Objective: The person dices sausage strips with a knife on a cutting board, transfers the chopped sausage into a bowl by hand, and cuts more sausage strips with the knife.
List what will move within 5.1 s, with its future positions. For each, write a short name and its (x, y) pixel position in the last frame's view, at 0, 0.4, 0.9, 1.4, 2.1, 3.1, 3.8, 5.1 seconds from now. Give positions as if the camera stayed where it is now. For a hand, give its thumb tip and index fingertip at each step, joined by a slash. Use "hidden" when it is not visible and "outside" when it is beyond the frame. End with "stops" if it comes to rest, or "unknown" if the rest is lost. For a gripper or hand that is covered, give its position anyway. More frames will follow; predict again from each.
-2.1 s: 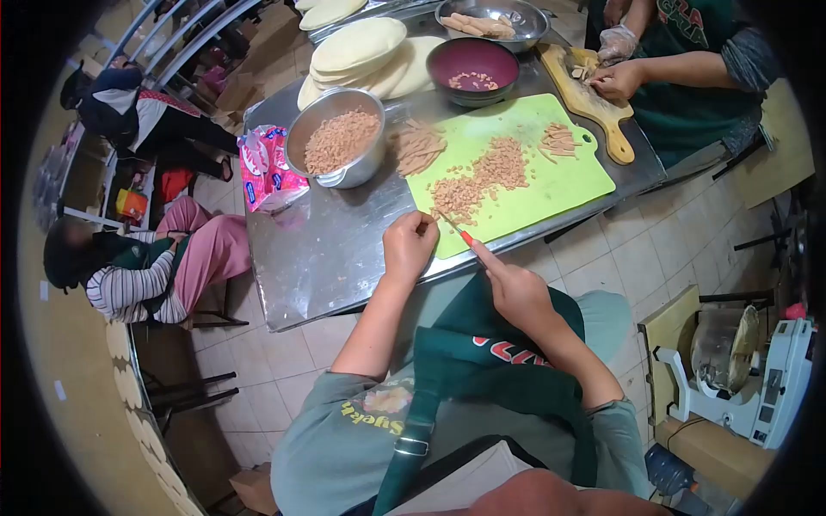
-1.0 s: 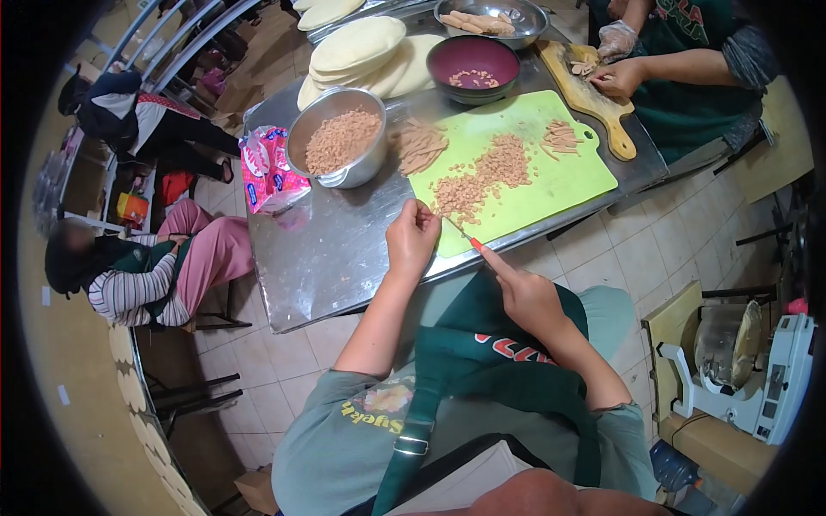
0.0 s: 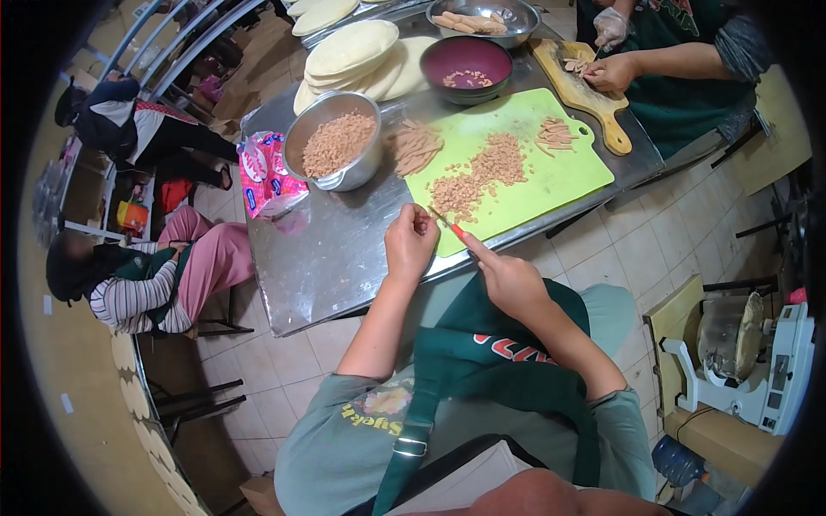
red-handled knife: (460, 233) (471, 245) (454, 235) (475, 246) (496, 232) (437, 245) (394, 218) (405, 204)
left hand: (432, 219)/(422, 219) (431, 220)/(420, 219) (431, 222)/(421, 220) (428, 213)/(424, 211) (475, 239)/(459, 193) (386, 191)/(384, 179) (368, 203)/(366, 193) (395, 209)/(390, 203)
right hand: (485, 265)/(468, 231) (501, 281)/(483, 247) (483, 269)/(464, 236) (503, 278)/(485, 244) (528, 261)/(507, 237) (474, 280)/(452, 250) (406, 263)/(410, 223) (451, 210)/(438, 192)

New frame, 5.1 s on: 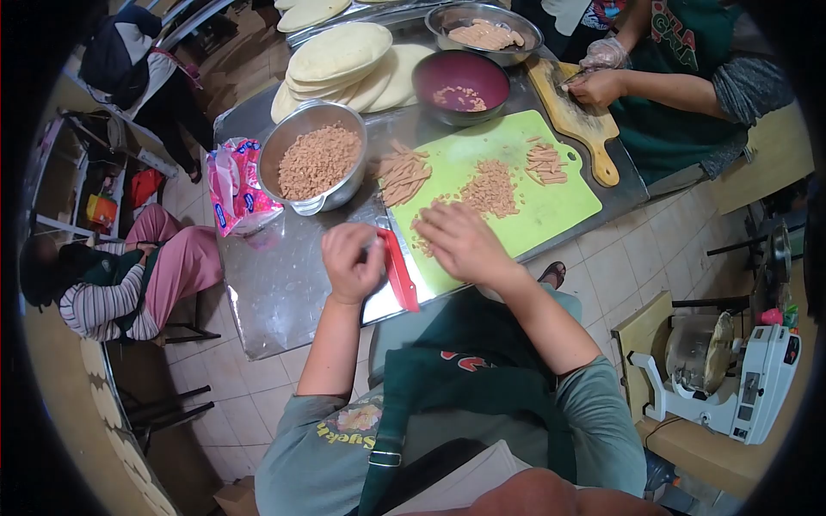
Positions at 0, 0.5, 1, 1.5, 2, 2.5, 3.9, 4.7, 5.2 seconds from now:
pile of diced sausage: (475, 200) (485, 194) (480, 200) (484, 196) (481, 201) (486, 197) (492, 175) (315, 143) hidden
left hand: (379, 240)/(374, 233) (436, 292)/(432, 286) (433, 289)/(429, 283) (472, 297)/(469, 256) (472, 219)/(451, 180) (468, 182)/(460, 165) (459, 141)/(483, 138) (244, 104)/(270, 92) (207, 140)/(251, 102)
right hand: (437, 242)/(424, 223) (432, 237)/(429, 226) (491, 182)/(486, 174) (508, 191)/(506, 172) (481, 163)/(482, 152) (497, 167)/(492, 160) (509, 150)/(496, 141) (318, 74)/(305, 76) (254, 152)/(245, 121)

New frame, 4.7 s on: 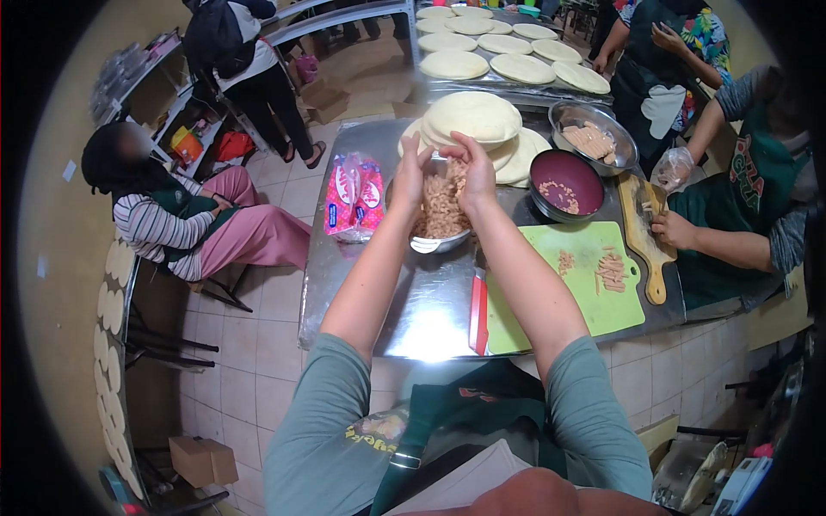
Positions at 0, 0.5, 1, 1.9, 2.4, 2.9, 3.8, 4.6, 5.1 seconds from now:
small handful of diced sausage: (565, 262) (565, 262) (565, 262) (552, 279) (541, 277) (552, 271) (447, 162) hidden hidden
left hand: (399, 135)/(416, 131) (354, 149)/(396, 132) (416, 155)/(411, 136) (519, 358)/(526, 349) (520, 356)/(526, 349) (520, 359)/(527, 351) (521, 359)/(519, 353) stops
right hand: (466, 138)/(452, 133) (397, 181)/(394, 149) (482, 199)/(474, 174) (538, 283)/(563, 253) (534, 283)/(535, 271) (543, 265)/(551, 275) (473, 118)/(460, 146) (425, 180)/(435, 174) (419, 216)/(405, 206)

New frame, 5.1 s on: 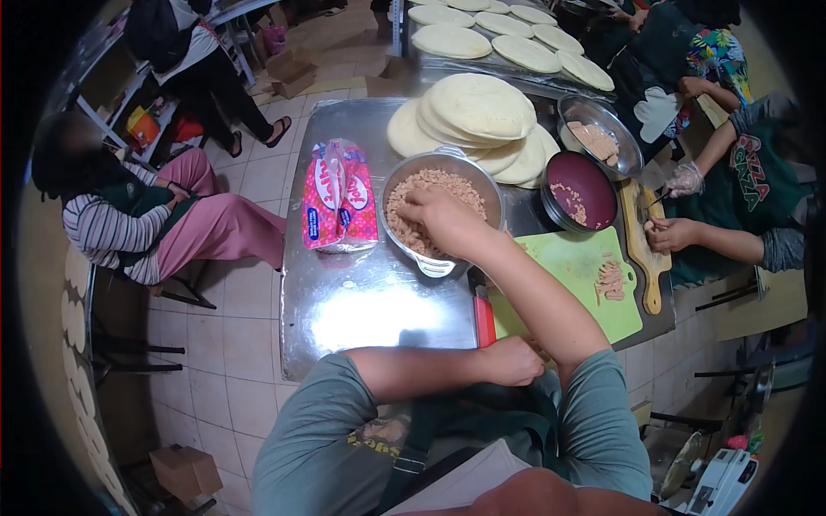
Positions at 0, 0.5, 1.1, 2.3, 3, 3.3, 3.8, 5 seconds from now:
red-handled knife: (483, 308) (483, 308) (483, 308) (483, 308) (483, 308) (483, 308) (483, 308) (502, 316)
left hand: (530, 378)/(527, 372) (528, 378)/(525, 374) (527, 377)/(524, 370) (527, 374)/(529, 367) (529, 376)/(531, 369) (531, 377)/(531, 369) (528, 379)/(531, 371) (537, 429)/(545, 421)
right hand: (423, 225)/(404, 212) (466, 216)/(455, 210) (470, 238)/(448, 228) (538, 280)/(551, 259) (559, 310)/(560, 293) (579, 261)/(574, 254) (483, 204)/(465, 183) (510, 345)/(515, 309)

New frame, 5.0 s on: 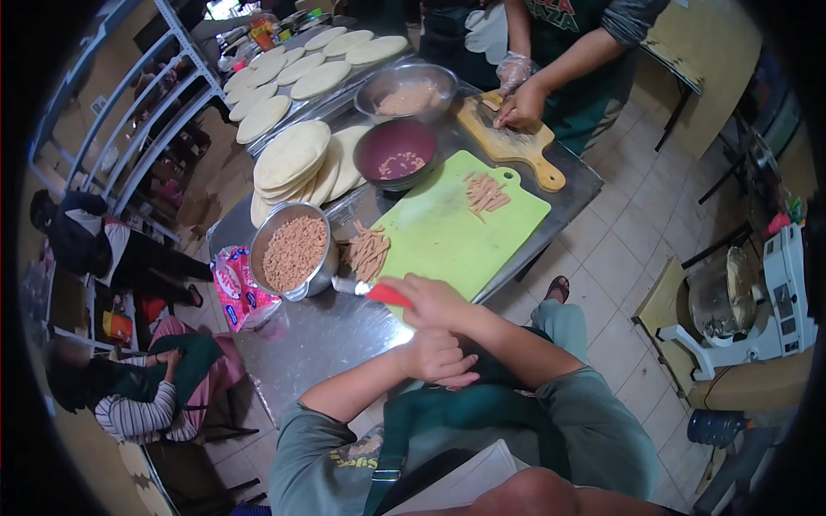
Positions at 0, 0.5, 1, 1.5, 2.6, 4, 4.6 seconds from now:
red-handled knife: (382, 294) (500, 199) (527, 195) (527, 197) (465, 207) stops
small bunch of sausage strips: (485, 195) (485, 195) (492, 191) (446, 218) hidden hidden hidden
left hand: (474, 370)/(473, 359) (484, 229)/(473, 193) (507, 203)/(497, 180) (458, 223)/(455, 219) (441, 259)/(435, 245) stops
right hand: (408, 312)/(382, 283) (497, 220)/(507, 200) (513, 216)/(515, 204) (513, 216)/(516, 204) (485, 237)/(484, 216) stops

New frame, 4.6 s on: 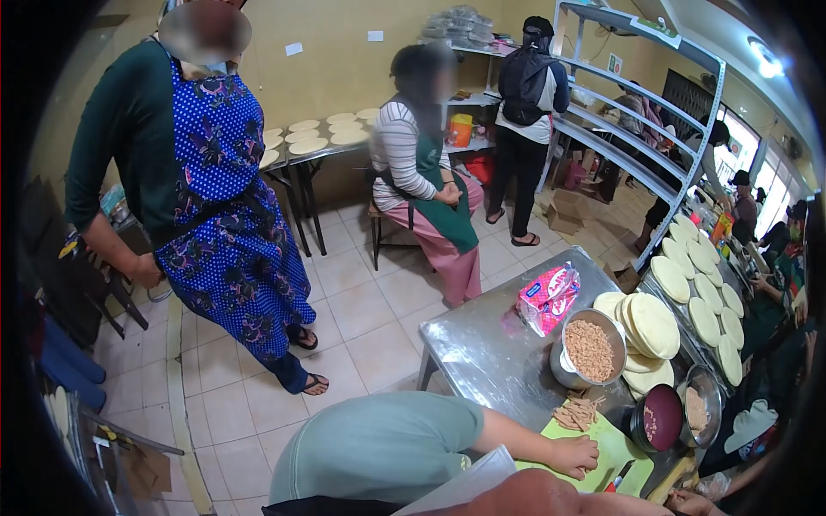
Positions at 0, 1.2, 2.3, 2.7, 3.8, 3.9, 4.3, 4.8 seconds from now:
left hand: (576, 479)/(586, 469) (579, 475)/(589, 468) (591, 481)/(595, 473) (584, 493)/(615, 471) (591, 483)/(604, 476) (595, 479)/(608, 471) (609, 436)/(618, 424) (585, 478)/(609, 457)

